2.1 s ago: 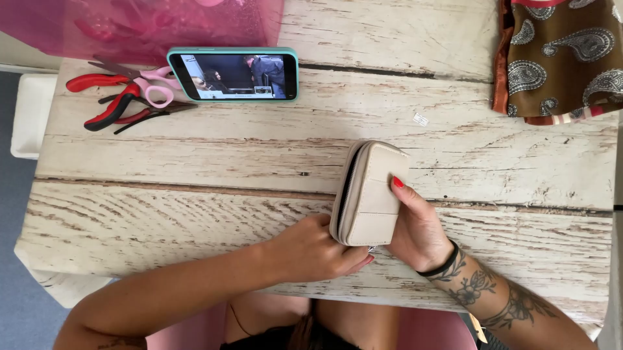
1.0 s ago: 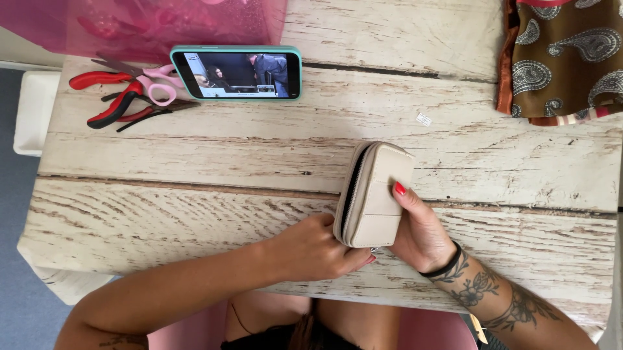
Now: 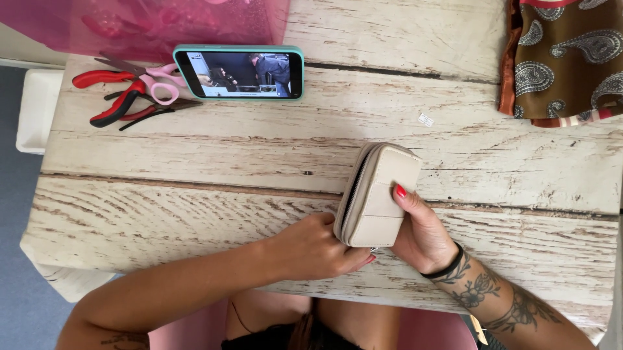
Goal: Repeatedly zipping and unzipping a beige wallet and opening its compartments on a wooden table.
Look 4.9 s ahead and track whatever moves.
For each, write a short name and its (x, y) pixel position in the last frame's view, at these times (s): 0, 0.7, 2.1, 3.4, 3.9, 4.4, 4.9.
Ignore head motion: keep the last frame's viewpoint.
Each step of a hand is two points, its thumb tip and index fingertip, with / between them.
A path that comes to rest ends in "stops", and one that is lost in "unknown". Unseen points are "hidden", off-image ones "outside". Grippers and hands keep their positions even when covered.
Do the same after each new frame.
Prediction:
beige zippered wallet: (378, 194) (384, 182) (389, 280) (382, 247) (378, 208) (387, 198) (376, 198)
left hand: (371, 250)/(360, 247) (367, 245)/(359, 236) (355, 212)/(348, 216) (342, 195)/(327, 215) (349, 255)/(334, 257) (374, 262)/(341, 260) (388, 264)/(359, 264)
right hand: (393, 184)/(377, 177) (408, 169)/(383, 167) (385, 274)/(353, 250) (384, 211)/(348, 178) (394, 179)/(375, 165) (409, 177)/(396, 163) (404, 180)/(389, 167)

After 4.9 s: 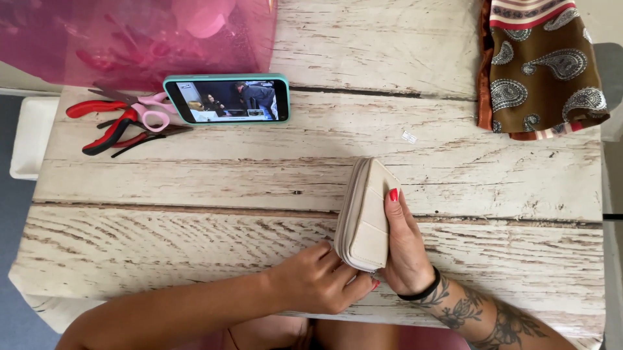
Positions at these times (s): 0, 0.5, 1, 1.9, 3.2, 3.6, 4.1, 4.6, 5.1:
beige zippered wallet: (366, 215) (381, 203) (357, 236) (358, 255) (364, 217) (383, 224) (372, 213) (360, 217) (335, 254)
left hand: (379, 281)/(351, 282) (352, 257)/(338, 261) (313, 203)/(300, 214) (327, 196)/(332, 195) (381, 290)/(375, 274) (375, 282)/(365, 281) (371, 274)/(365, 276) (336, 255)/(343, 251) (315, 199)/(327, 198)
right hand: (392, 196)/(379, 183) (407, 186)/(400, 164) (370, 212)/(350, 165) (356, 222)/(334, 195) (395, 196)/(354, 196) (405, 197)/(363, 189) (388, 221)/(353, 194) (374, 224)/(346, 210) (346, 248)/(324, 220)

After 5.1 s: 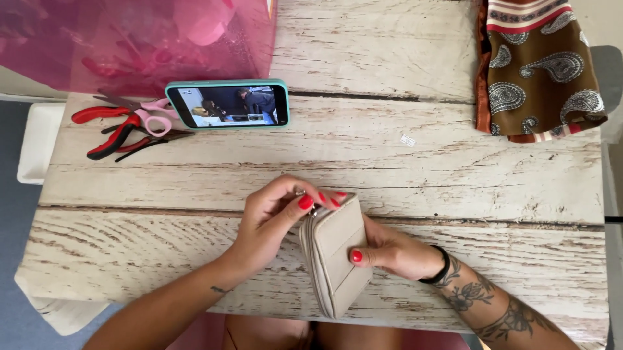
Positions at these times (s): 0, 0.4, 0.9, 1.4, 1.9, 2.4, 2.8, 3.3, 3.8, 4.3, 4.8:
beige zippered wallet: (337, 255) (336, 259) (332, 269) (340, 254) (355, 220) (369, 192) (367, 193) (360, 192) (366, 195) (357, 199) (338, 232)
left hand: (317, 200)/(329, 199) (329, 191)/(341, 196) (332, 193)/(341, 196) (326, 191)/(331, 186) (323, 232)/(327, 230) (367, 267)/(373, 266) (370, 265)/(367, 266) (370, 265)/(372, 264) (365, 259)/(346, 259) (330, 243)/(329, 241) (300, 184)/(298, 194)
right hand: (348, 249)/(326, 221) (345, 256)/(324, 226) (344, 269)/(320, 232) (352, 250)/(327, 229) (369, 215)/(346, 200) (389, 192)/(352, 189) (386, 201)/(357, 192) (380, 207)/(347, 203) (381, 211)/(350, 204) (369, 219)/(342, 210) (348, 255)/(328, 222)

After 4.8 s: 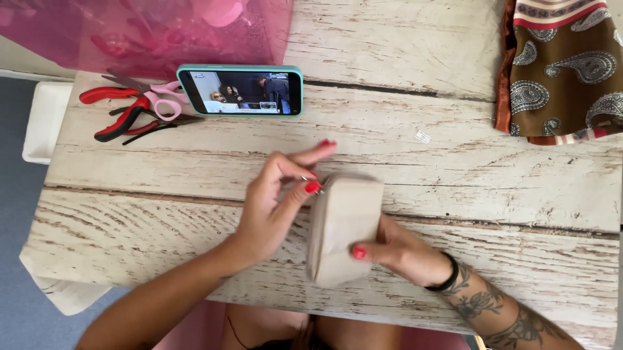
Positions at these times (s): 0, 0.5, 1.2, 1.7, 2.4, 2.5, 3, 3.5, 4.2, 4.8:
beige zippered wallet: (345, 229) (342, 254) (345, 251) (358, 255) (394, 186) (395, 188) (384, 185) (382, 186) (353, 218) (349, 274)
left hand: (310, 179)/(307, 188) (337, 194)/(335, 192) (334, 176)/(334, 181) (333, 191)/(328, 195) (360, 241)/(346, 240) (364, 241)/(351, 241) (366, 233)/(347, 243) (362, 240)/(351, 238) (319, 174)/(318, 175) (343, 206)/(346, 206)
right hand: (354, 253)/(334, 217) (351, 275)/(335, 243) (360, 224)/(340, 210) (366, 230)/(344, 223) (417, 174)/(392, 181) (421, 174)/(391, 175) (392, 199)/(372, 183) (392, 191)/(374, 189) (359, 225)/(347, 199) (363, 283)/(335, 223)

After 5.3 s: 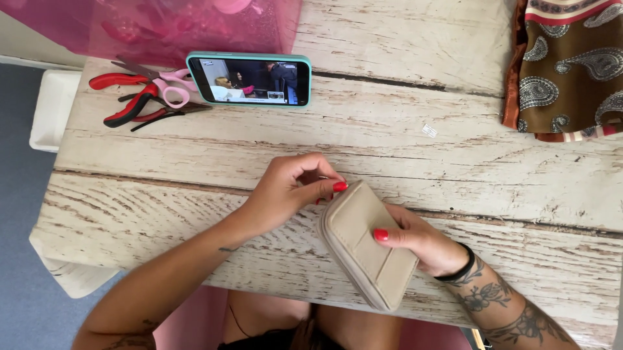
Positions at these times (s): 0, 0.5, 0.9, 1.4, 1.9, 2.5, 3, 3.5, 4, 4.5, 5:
beige zippered wallet: (368, 245) (377, 201) (394, 180) (394, 180) (394, 175) (349, 218) (347, 262) (370, 248) (382, 205) (404, 182) (394, 192)
left hand: (345, 187)/(341, 186) (338, 194)/(331, 193) (370, 240)/(366, 235) (376, 244)/(371, 246) (346, 199)/(338, 210) (321, 161)/(316, 158) (357, 189)/(351, 185) (353, 184)/(353, 183) (342, 199)/(340, 199) (374, 242)/(370, 241) (377, 252)/(373, 255)
right hand: (376, 229)/(355, 221) (392, 192)/(377, 187) (417, 183)/(384, 169) (403, 200)/(380, 181) (399, 196)/(382, 167) (355, 238)/(346, 203) (360, 263)/(340, 217) (370, 221)/(351, 211) (402, 182)/(378, 178) (434, 175)/(401, 162) (425, 187)/(390, 175)

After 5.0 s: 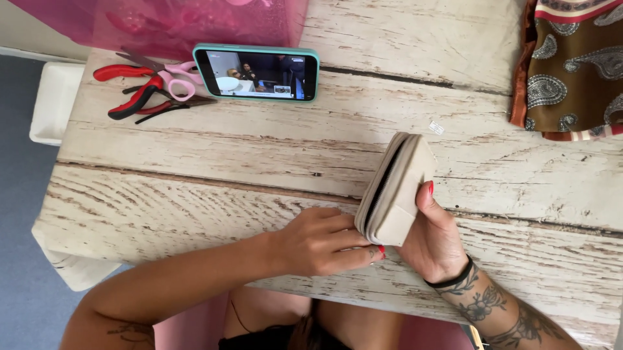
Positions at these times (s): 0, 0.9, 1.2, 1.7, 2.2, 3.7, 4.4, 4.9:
beige zippered wallet: (395, 190) (367, 208) (360, 232) (358, 234) (359, 253) (380, 202) (391, 191) (401, 174)
left hand: (378, 250)/(374, 253) (360, 239)/(357, 235) (340, 185)/(339, 185) (344, 167)/(343, 169) (363, 184)/(362, 187) (355, 207)/(356, 200) (386, 262)/(381, 256) (370, 227)/(367, 228)
right hand: (426, 185)/(391, 173) (384, 199)/(354, 196) (375, 214)/(351, 191) (373, 218)/(356, 184) (373, 234)/(352, 194) (403, 179)/(378, 170) (424, 182)/(384, 166) (431, 168)/(398, 162)

